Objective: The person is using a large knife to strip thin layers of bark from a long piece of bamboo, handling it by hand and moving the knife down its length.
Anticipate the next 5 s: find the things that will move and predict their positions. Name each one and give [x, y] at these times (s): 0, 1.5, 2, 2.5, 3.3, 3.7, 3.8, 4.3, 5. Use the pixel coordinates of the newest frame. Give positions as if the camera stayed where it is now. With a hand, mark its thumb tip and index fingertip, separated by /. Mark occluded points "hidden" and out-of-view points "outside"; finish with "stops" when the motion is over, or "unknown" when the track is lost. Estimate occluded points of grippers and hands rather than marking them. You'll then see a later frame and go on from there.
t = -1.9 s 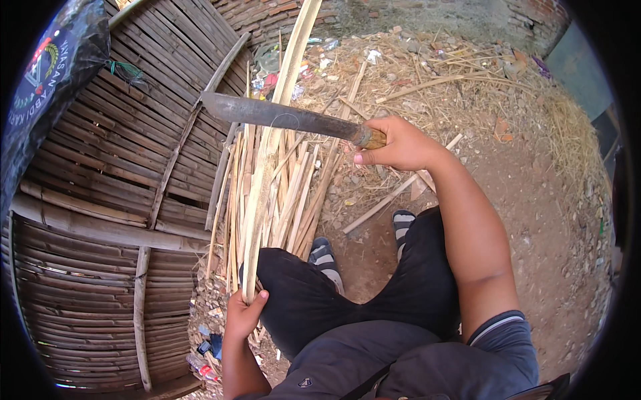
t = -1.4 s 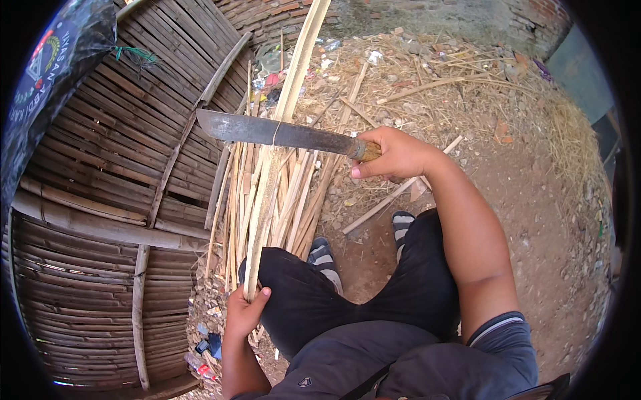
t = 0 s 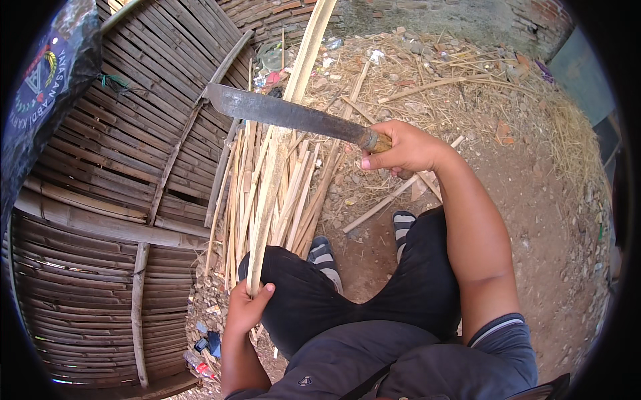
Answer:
machete with wooden handle: [311, 121] [298, 129] [294, 180] [292, 183] [310, 120] [291, 180] [305, 121] [289, 190] [308, 111]
right hand: [361, 169]/[364, 158] [355, 157]/[359, 134] [354, 168]/[356, 147] [353, 163]/[356, 149] [373, 140]/[376, 125] [356, 159]/[355, 146] [371, 139]/[371, 125] [350, 168]/[352, 157] [366, 140]/[373, 129]

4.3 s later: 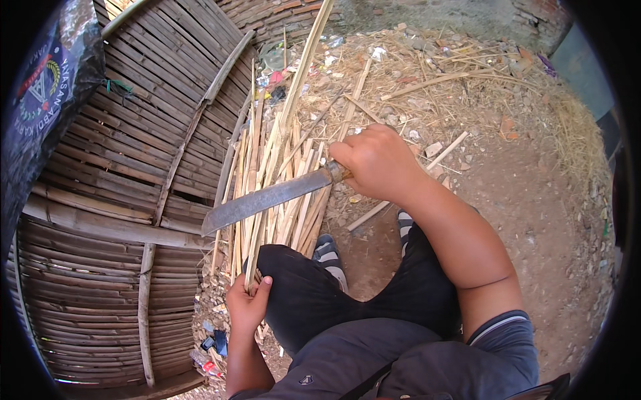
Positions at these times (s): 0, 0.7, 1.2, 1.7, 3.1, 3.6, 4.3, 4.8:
machete with wooden handle: [291, 189] [309, 110] [296, 158] [291, 194] [325, 92] [309, 119] [319, 102] [309, 121]
long pale bamboo strip: [277, 146] [294, 144] [297, 143] [278, 145] [286, 140] [275, 142] [274, 136] [272, 142]
left hand: [268, 279]/[260, 288] [272, 284]/[262, 294] [280, 294]/[266, 302] [279, 291]/[266, 301] [261, 284]/[252, 297] [263, 282]/[255, 294] [269, 278]/[260, 289] [274, 276]/[263, 288]
right hand: [352, 165]/[353, 155] [367, 137]/[375, 126] [361, 153]/[363, 140] [355, 173]/[352, 158] [377, 130]/[378, 114] [367, 149]/[369, 132] [357, 148]/[362, 131] [354, 161]/[359, 143]

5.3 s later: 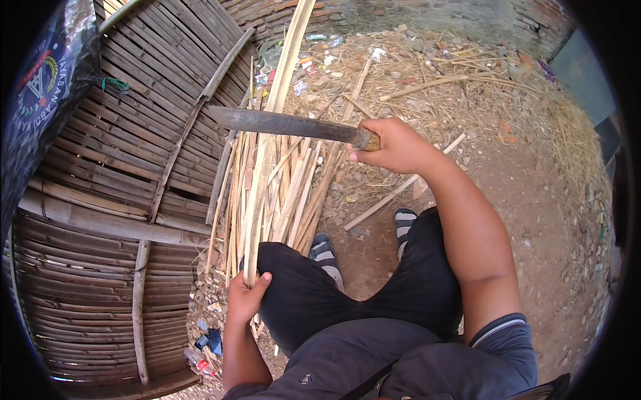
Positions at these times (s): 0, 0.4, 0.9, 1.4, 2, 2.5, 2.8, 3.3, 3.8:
machete with wooden handle: [306, 127] [310, 121] [301, 144] [314, 114] [309, 125] [309, 130] [306, 125] [305, 145] [288, 167]
right hand: [352, 159]/[357, 141] [353, 156]/[359, 140] [355, 165]/[359, 145] [361, 149]/[365, 131] [356, 155]/[362, 138] [360, 156]/[365, 140] [355, 156]/[361, 139] [357, 166]/[364, 146] [345, 176]/[350, 154]

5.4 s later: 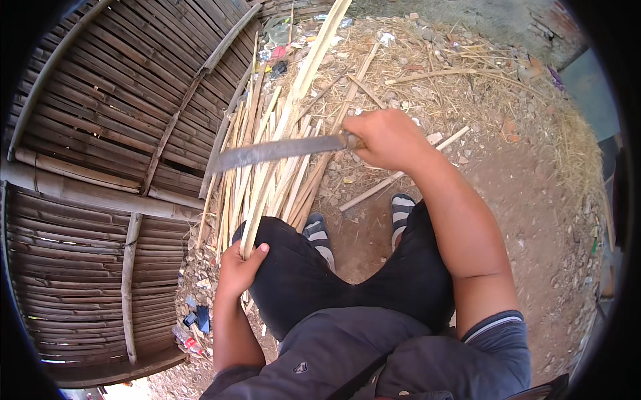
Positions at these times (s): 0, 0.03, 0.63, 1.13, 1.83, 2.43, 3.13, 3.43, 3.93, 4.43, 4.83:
machete with wooden handle: [295, 147] [301, 128] [306, 118] [291, 162] [336, 94] [328, 113] [303, 159] [317, 127] [314, 113] [309, 118] [298, 174]
long pale bamboo strip: [283, 128] [284, 127] [284, 129] [283, 136] [300, 141] [314, 138] [284, 135] [278, 136] [278, 134] [299, 136] [300, 136]
left hand: [265, 246]/[257, 256] [265, 246]/[257, 255] [259, 258]/[253, 264] [270, 283]/[257, 294] [260, 276]/[260, 291] [251, 271]/[258, 289] [240, 267]/[252, 290] [239, 265]/[251, 290] [241, 266]/[252, 290] [245, 273]/[255, 292] [246, 274]/[256, 291]
right hand: [362, 143]/[360, 130] [364, 137]/[363, 124] [365, 134]/[365, 123] [359, 158]/[354, 145] [391, 127]/[393, 117] [379, 140]/[379, 126] [365, 162]/[365, 149] [381, 140]/[377, 128] [376, 132]/[375, 121] [373, 131]/[371, 119] [365, 162]/[357, 152]

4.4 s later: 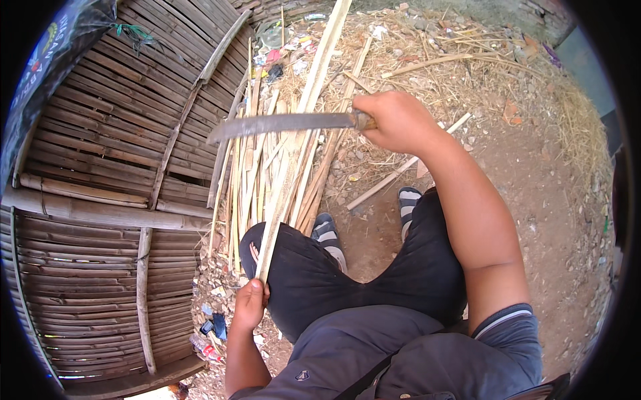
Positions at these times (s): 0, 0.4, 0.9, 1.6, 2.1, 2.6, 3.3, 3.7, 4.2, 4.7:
machete with wooden handle: [301, 121] [296, 178] [299, 159] [300, 171] [302, 182] [306, 164] [297, 189] [306, 146] [314, 110] [304, 141]
long pale bamboo strip: [296, 139] [298, 139] [288, 140] [294, 141] [304, 141] [296, 141] [282, 143] [281, 140] [276, 138] [271, 137]
left hand: [254, 280]/[266, 297] [255, 280]/[267, 296] [255, 278]/[269, 294] [257, 279]/[269, 294] [260, 278]/[270, 294] [257, 275]/[269, 293] [254, 275]/[267, 293] [252, 273]/[266, 294] [248, 272]/[264, 293] [255, 284]/[272, 312]
right hand: [367, 128]/[364, 116] [362, 160]/[353, 151] [367, 156]/[359, 144] [363, 161]/[357, 149] [366, 170]/[357, 158] [371, 161]/[364, 148] [359, 170]/[353, 158] [370, 147]/[363, 134] [369, 125]/[374, 114] [371, 140]/[365, 129]

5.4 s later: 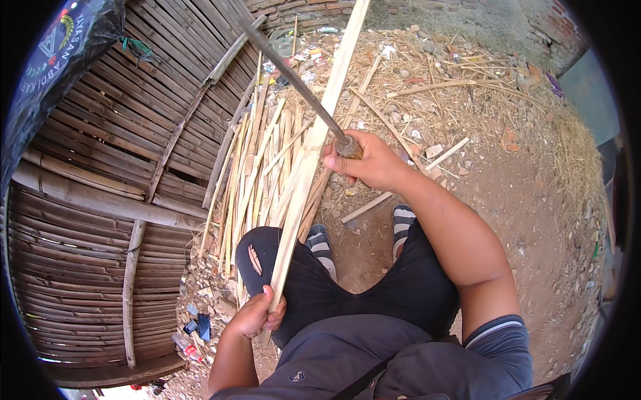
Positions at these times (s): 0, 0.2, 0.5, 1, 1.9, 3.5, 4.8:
machete with wooden handle: [306, 95] [363, 72] [403, 81] [406, 86] [402, 87] [390, 87] hidden
long pale bamboo strip: [312, 148] [327, 134] [352, 126] [349, 141] [349, 140] [342, 140] [297, 154]
left hand: [263, 283]/[279, 311] [269, 273]/[284, 293] [273, 253]/[247, 245] unknown
right hand: [325, 160]/[333, 154] [333, 135]/[347, 134] [360, 114]/[374, 115] [366, 116]/[379, 117] [365, 117]/[378, 119] [354, 121]/[368, 122] unknown

